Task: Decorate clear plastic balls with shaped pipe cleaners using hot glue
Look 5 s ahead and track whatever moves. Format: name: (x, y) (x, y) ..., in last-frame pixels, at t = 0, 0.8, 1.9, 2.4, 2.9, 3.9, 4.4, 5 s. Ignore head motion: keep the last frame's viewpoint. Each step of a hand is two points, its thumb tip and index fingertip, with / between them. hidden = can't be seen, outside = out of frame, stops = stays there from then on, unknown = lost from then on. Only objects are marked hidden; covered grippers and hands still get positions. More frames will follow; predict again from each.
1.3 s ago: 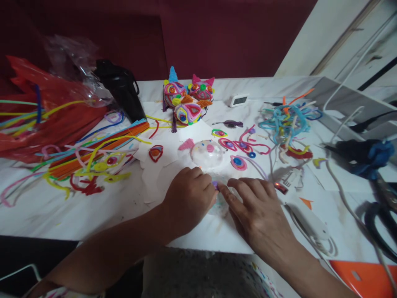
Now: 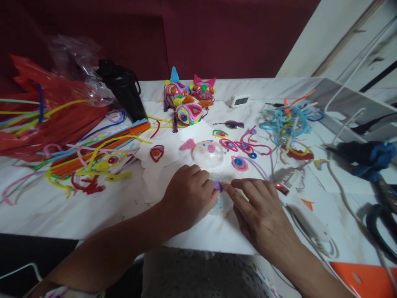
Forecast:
left hand: (216, 188)/(208, 195) (213, 186)/(218, 182) (214, 190)/(207, 193) (212, 191)/(209, 200) (216, 197)/(213, 206) (207, 193)/(214, 185) (210, 203)/(217, 192) (215, 207)/(216, 196)
right hand: (235, 199)/(223, 186) (250, 207)/(236, 191) (230, 198)/(217, 183) (234, 199)/(218, 184) (232, 200)/(216, 188) (233, 198)/(217, 185) (231, 198)/(217, 185) (233, 202)/(217, 187)

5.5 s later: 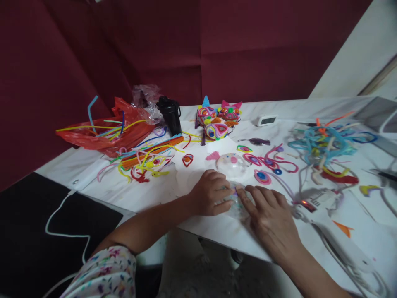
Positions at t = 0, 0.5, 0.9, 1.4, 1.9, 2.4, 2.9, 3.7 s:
pink pipe cleaner: (282, 162) (282, 162) (282, 162) (282, 162) (283, 159) (288, 150) (252, 180) (225, 249)
clear plastic ball with purple coil: (236, 204) (238, 203) (237, 199) (233, 196) stops
left hand: (234, 202)/(237, 198) (233, 202)/(236, 195) (227, 193)/(232, 190) (221, 181)/(223, 183) (219, 176)/(220, 181) (216, 172)/(225, 165) (233, 177)/(237, 185) (230, 237)/(246, 244)
right hand: (253, 205)/(238, 189) (255, 205)/(238, 187) (263, 203)/(256, 197) (290, 199)/(292, 203) (296, 163)/(291, 163) (298, 153)/(290, 161) (272, 196)/(264, 187) (251, 245)/(237, 243)

